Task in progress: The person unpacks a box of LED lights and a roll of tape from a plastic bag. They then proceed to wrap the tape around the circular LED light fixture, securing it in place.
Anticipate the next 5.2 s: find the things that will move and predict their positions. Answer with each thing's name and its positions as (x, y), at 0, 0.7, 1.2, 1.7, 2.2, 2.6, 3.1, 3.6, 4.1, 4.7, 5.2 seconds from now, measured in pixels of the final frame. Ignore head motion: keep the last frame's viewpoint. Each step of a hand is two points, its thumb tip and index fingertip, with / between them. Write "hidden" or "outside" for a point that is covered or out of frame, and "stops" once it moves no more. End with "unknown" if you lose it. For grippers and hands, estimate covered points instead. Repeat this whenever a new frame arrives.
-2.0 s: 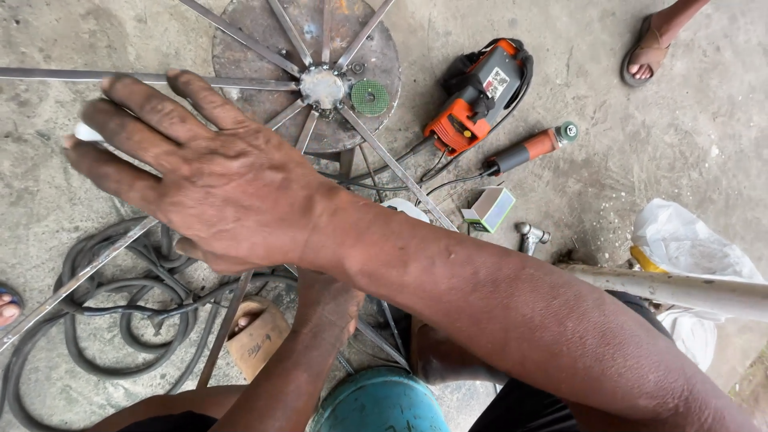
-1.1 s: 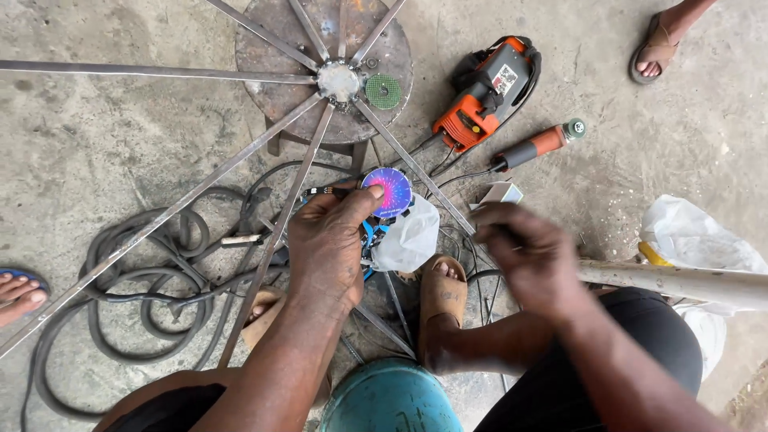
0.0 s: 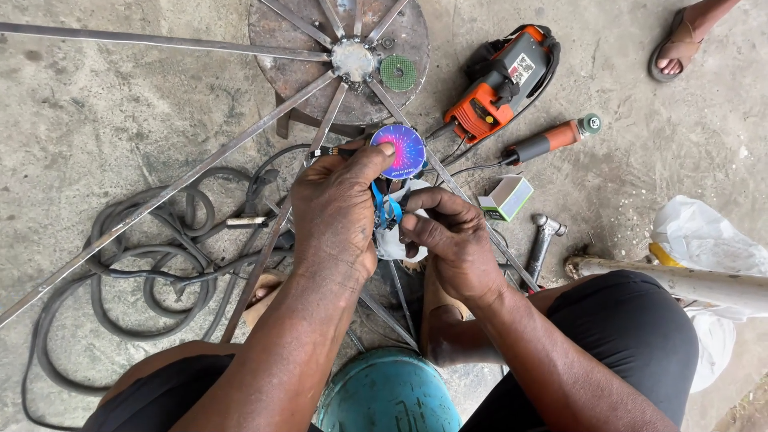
purple LED strip reel with blue-backed strip and green disc: (397, 152) (393, 145) (399, 146) (365, 135) (383, 164) (392, 183) (385, 174) (382, 176) (407, 197) (385, 172) (387, 169)
small white glue tube: hidden (428, 209) (445, 199) (471, 183) (513, 157) (443, 89) (455, 213) (494, 221) (472, 212) (449, 204) (400, 214)
left hand: (402, 143)/(378, 156) (393, 137)/(380, 144) (400, 135)/(385, 141) (359, 131)/(346, 133) (378, 157)/(362, 160) (392, 172)/(388, 177) (386, 169)/(374, 180) (379, 171)/(363, 176) (406, 187)/(394, 197) (379, 163)/(375, 178) (384, 163)/(378, 175)
right hand: (404, 220)/(408, 208) (420, 215)/(417, 201) (401, 218)/(408, 202) (433, 319)/(419, 305) (564, 144)/(490, 121) (421, 44)/(421, 71) (439, 245)/(433, 216) (446, 244)/(446, 231) (417, 54)/(411, 51) (441, 216)/(464, 174) (392, 225)/(403, 207)

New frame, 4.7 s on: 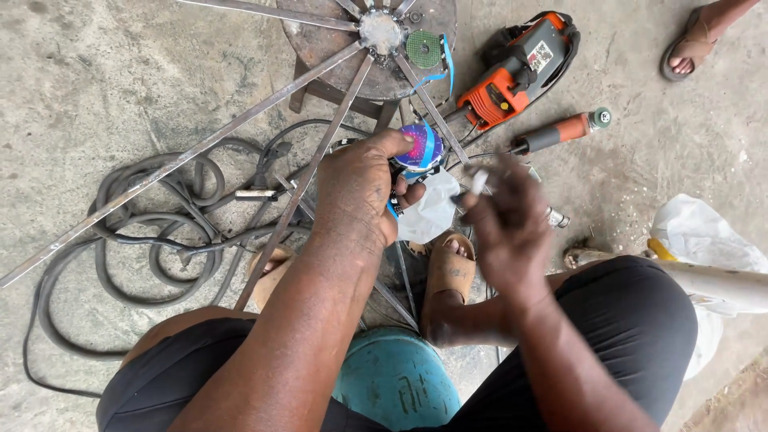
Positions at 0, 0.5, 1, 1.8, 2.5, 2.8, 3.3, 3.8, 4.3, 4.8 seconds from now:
purple LED strip reel with blue-backed strip and green disc: (419, 146) (421, 143) (419, 133) (419, 127) (418, 128) (417, 127) (420, 131) (419, 137) (434, 131) (451, 138)
small white glue tube: (479, 182) (428, 190) (426, 171) (426, 164) (422, 161) (422, 161) (509, 130) (453, 133) (464, 115) (471, 109)
left hand: (414, 136)/(407, 152) (419, 137)/(410, 149) (417, 128)/(406, 142) (414, 123)/(406, 137) (414, 125)/(403, 136) (414, 123)/(402, 133) (420, 120)/(403, 132) (424, 129)/(406, 139) (373, 126)/(384, 173) (440, 151)/(446, 119)
right hand: (469, 194)/(496, 153) (419, 201)/(431, 184) (418, 180)/(430, 162) (425, 173)/(435, 158) (424, 172)/(433, 157) (421, 172)/(433, 157) (501, 142)/(481, 148) (434, 156)/(430, 139) (452, 140)/(454, 135) (459, 139)/(463, 125)

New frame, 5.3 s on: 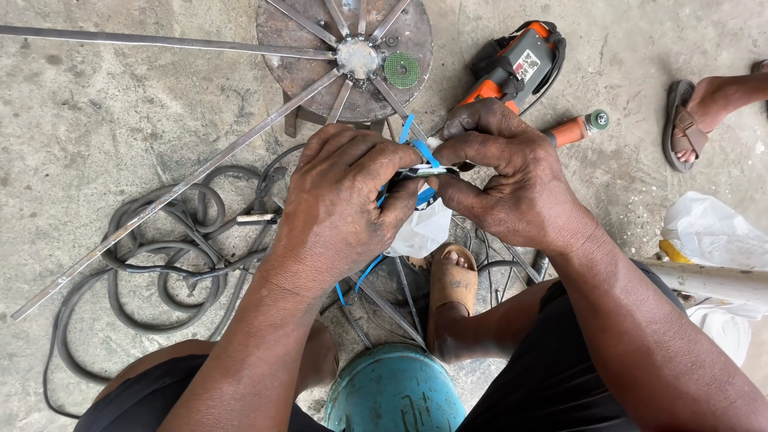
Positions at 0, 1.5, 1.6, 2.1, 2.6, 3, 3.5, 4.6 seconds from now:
purple LED strip reel with blue-backed strip and green disc: (425, 170) (410, 157) (411, 157) (409, 158) (405, 150) (407, 148) (402, 150) (431, 217)
small white glue tube: hidden (436, 161) (433, 162) (434, 160) (446, 159) (456, 157) (467, 156) (467, 107)
left hand: (417, 180)/(415, 164) (410, 171)/(407, 155) (409, 171)/(408, 155) (410, 173)/(407, 158) (400, 157)/(391, 144) (399, 158)/(391, 146) (393, 163)/(386, 153) (414, 227)/(410, 209)
right hand: (425, 177)/(433, 163) (443, 172)/(452, 163) (441, 172)/(445, 164) (444, 169)/(447, 163) (463, 160)/(449, 157) (425, 166)/(436, 161) (440, 186)/(452, 174) (470, 143)/(460, 118)

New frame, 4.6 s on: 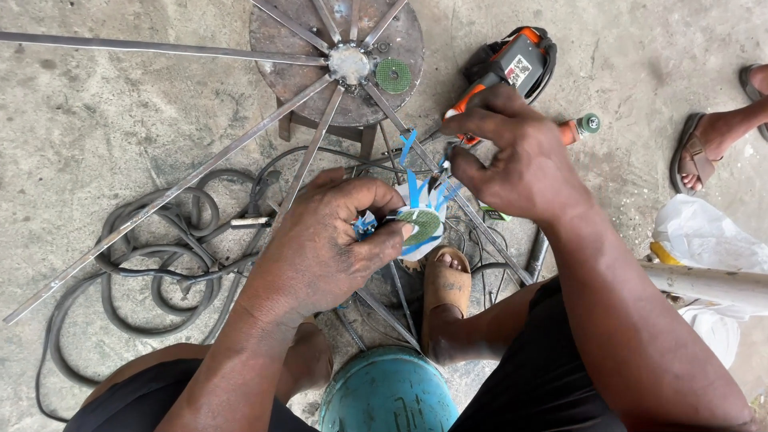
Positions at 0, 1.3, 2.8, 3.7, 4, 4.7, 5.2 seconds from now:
purple LED strip reel with blue-backed strip and green disc: (416, 224) (389, 185) (411, 255) (406, 206) (404, 208) (402, 209) (402, 201)
small white glue tube: (452, 115) (446, 192) hidden (434, 201) (425, 200) (419, 195) (473, 168)
left hand: (400, 234)/(396, 217) (375, 185)/(363, 178) (405, 254)/(404, 244) (395, 212)/(386, 200) (395, 213)/(387, 205) (393, 211)/(387, 206) (391, 206)/(378, 198)
right hand: (456, 151)/(446, 126) (422, 206)/(423, 197) outside (446, 216)/(450, 201) (440, 217)/(441, 201) (437, 208)/(432, 192) (477, 189)/(462, 188)

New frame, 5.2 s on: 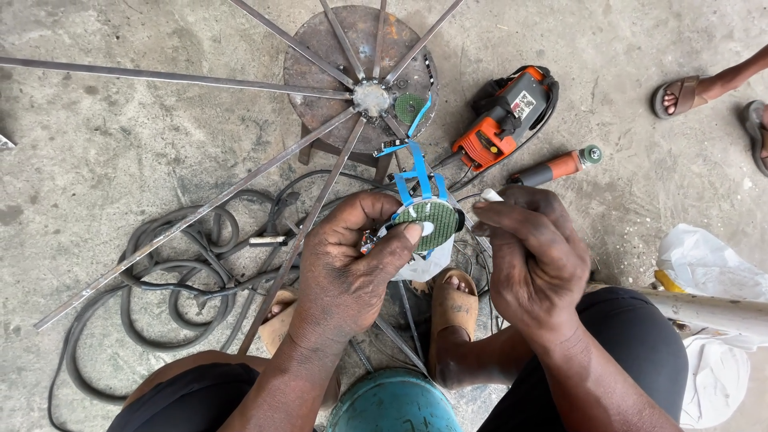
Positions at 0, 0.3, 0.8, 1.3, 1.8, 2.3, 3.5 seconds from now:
purple LED strip reel with blue-backed strip and green disc: (426, 224) (433, 225) (444, 235) (444, 241) (446, 246) (431, 232) (429, 230)
small white glue tube: (491, 197) (486, 223) (492, 225) (493, 227) (492, 229) (517, 195) (445, 223)
left hand: (416, 229)/(405, 222) (423, 229)/(415, 220) (434, 241)/(427, 228) (440, 259)/(432, 211) (442, 258)/(440, 227) (425, 235)/(431, 222) (422, 239)/(433, 216)
right hand: (494, 215)/(481, 214) (459, 236)/(456, 205) (454, 233)/(465, 223) (455, 245)/(457, 229) (455, 249)/(455, 234) (494, 205)/(493, 189) (458, 233)/(458, 222)

